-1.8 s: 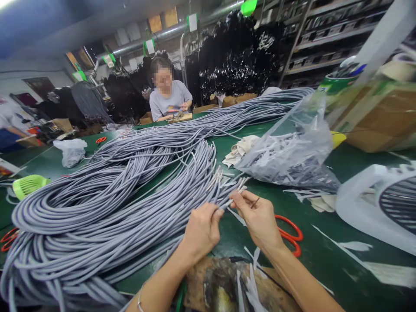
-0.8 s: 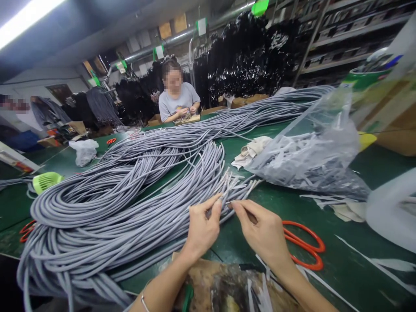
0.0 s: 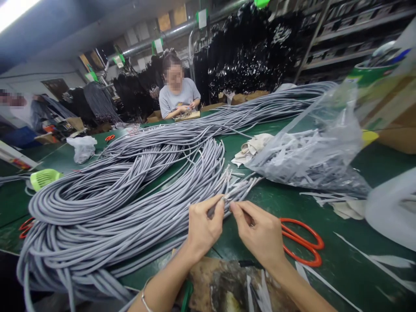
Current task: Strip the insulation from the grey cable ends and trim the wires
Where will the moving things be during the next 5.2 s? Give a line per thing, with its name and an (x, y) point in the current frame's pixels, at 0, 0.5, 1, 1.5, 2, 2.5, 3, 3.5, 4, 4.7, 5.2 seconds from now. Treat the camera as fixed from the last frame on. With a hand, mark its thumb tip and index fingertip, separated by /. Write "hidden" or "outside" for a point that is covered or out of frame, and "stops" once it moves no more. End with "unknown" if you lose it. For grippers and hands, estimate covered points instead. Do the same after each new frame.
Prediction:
left hand: (221, 201)/(228, 196) (222, 201)/(227, 196) (226, 204)/(234, 202) (224, 209)/(230, 201) (218, 198)/(224, 198) (222, 202)/(227, 200) (225, 206)/(230, 203) (223, 198)/(229, 206) (228, 204)/(233, 212) (227, 198)/(222, 210) (230, 201)/(225, 215)

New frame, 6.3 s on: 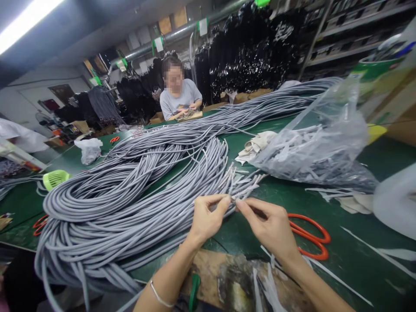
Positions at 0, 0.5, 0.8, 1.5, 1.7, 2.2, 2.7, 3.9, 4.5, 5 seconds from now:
grey cable: (224, 202) (224, 199) (225, 200) (223, 199) (224, 200) (226, 204) (215, 190) (218, 205) (216, 200) (220, 200)
thin dark metal pick: (257, 212) (256, 212) (256, 213) (257, 209) (256, 210) (258, 210) (258, 202) (251, 213) (251, 207) (252, 206)
left hand: (230, 197)/(236, 204) (227, 190)/(228, 203) (233, 197)/(232, 208) (232, 192)/(231, 201) (233, 195)/(231, 201) (230, 201)/(233, 200) (221, 187)/(224, 192) (219, 203)/(224, 203) (219, 196)/(224, 202) (230, 200)/(229, 197)
right hand: (238, 201)/(238, 215) (237, 199)/(238, 214) (238, 199)/(236, 214) (241, 195)/(240, 209) (241, 196)/(241, 211) (240, 197)/(237, 210) (237, 195)/(243, 194) (233, 200)/(237, 217) (230, 202)/(242, 206) (234, 196)/(233, 199)

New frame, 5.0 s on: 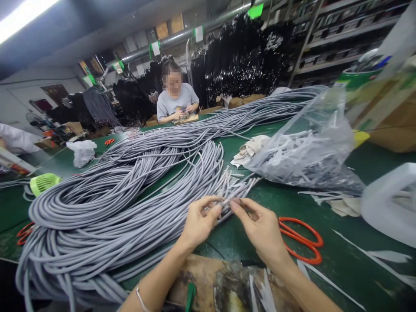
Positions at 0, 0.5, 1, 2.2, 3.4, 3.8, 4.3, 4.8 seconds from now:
left hand: (225, 205)/(225, 202) (220, 205)/(222, 203) (216, 208)/(223, 204) (223, 204)/(224, 207) (222, 200)/(219, 201) (220, 204)/(221, 202) (226, 207)/(227, 206) (224, 204)/(226, 203)
right hand: (230, 201)/(229, 204) (235, 202)/(236, 207) (232, 205)/(232, 213) (229, 202)/(229, 208) (234, 201)/(234, 214) (227, 206)/(230, 225) (232, 202)/(235, 222) (248, 192)/(250, 211)

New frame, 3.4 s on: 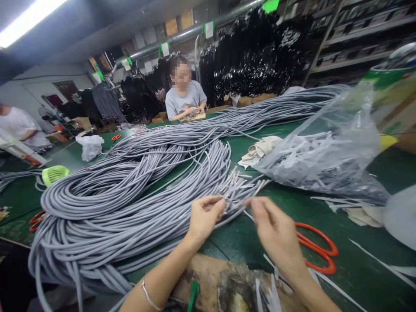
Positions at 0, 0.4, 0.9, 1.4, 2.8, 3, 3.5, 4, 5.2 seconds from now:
grey cable: (220, 204) (223, 205) (226, 209) (223, 209) (225, 215) (225, 208) (226, 205) (230, 208) (230, 207)
thin dark metal pick: hidden hidden hidden hidden (268, 199) (278, 201) hidden hidden (257, 203)
left hand: (231, 200)/(226, 201) (228, 204)/(229, 201) (234, 208)/(235, 206) (232, 204)/(234, 203) (227, 200)/(221, 207) (233, 207)/(229, 199) (232, 203)/(231, 201) (240, 210)/(240, 208) (235, 207)/(237, 206)
right hand: (244, 201)/(242, 214) (236, 207)/(237, 226) (242, 203)/(243, 223) (260, 193)/(260, 213) (250, 195)/(256, 208) (260, 193)/(262, 200) (237, 209)/(241, 228) (243, 207)/(243, 224) (245, 203)/(244, 211)

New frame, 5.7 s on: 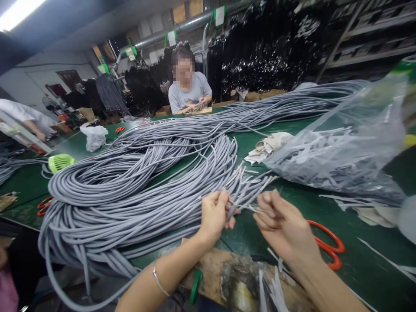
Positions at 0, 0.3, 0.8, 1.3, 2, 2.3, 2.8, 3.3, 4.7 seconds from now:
grey cable: (228, 205) (219, 197) (232, 201) (228, 202) (234, 203) (235, 203) (234, 198) (238, 200) (220, 195)
left hand: (227, 184)/(226, 201) (217, 181)/(223, 194) (238, 198)/(235, 201) (227, 199)/(233, 202) (232, 205)/(240, 201) (234, 206)/(243, 203) (247, 201)/(236, 195) (254, 204)/(245, 196) (228, 190)/(226, 188)
right hand: (276, 188)/(273, 204) (246, 195)/(244, 205) (245, 202)/(239, 215) (246, 204)/(247, 220) (247, 198)/(245, 215) (252, 196)/(255, 216) (249, 196)/(253, 185) (244, 200)/(252, 195) (267, 194)/(257, 194)

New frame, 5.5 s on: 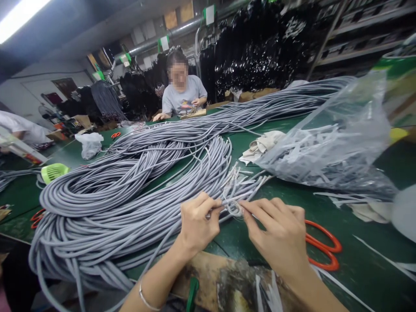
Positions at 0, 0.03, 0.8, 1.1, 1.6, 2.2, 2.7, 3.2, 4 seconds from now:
grey cable: (218, 206) (218, 206) (221, 203) (223, 201) (226, 205) (218, 208) (228, 203) (211, 201) (216, 201)
thin dark metal pick: hidden hidden hidden (250, 224) (256, 223) (241, 215) (255, 212) (252, 215) (243, 217)
left hand: (218, 203)/(222, 209) (218, 203)/(222, 210) (229, 209)/(232, 205) (230, 201)/(230, 195) (235, 206)/(238, 203) (222, 192)/(220, 207) (236, 202)/(235, 205) (212, 187)/(211, 199) (210, 183)/(209, 196)
right hand: (244, 203)/(238, 204) (244, 203)/(238, 204) (321, 193)/(305, 197) (234, 211)/(232, 223) (240, 208)/(236, 217) (234, 213)/(230, 209) (235, 207)/(252, 199) (238, 205)/(245, 202) (235, 210)/(230, 219)

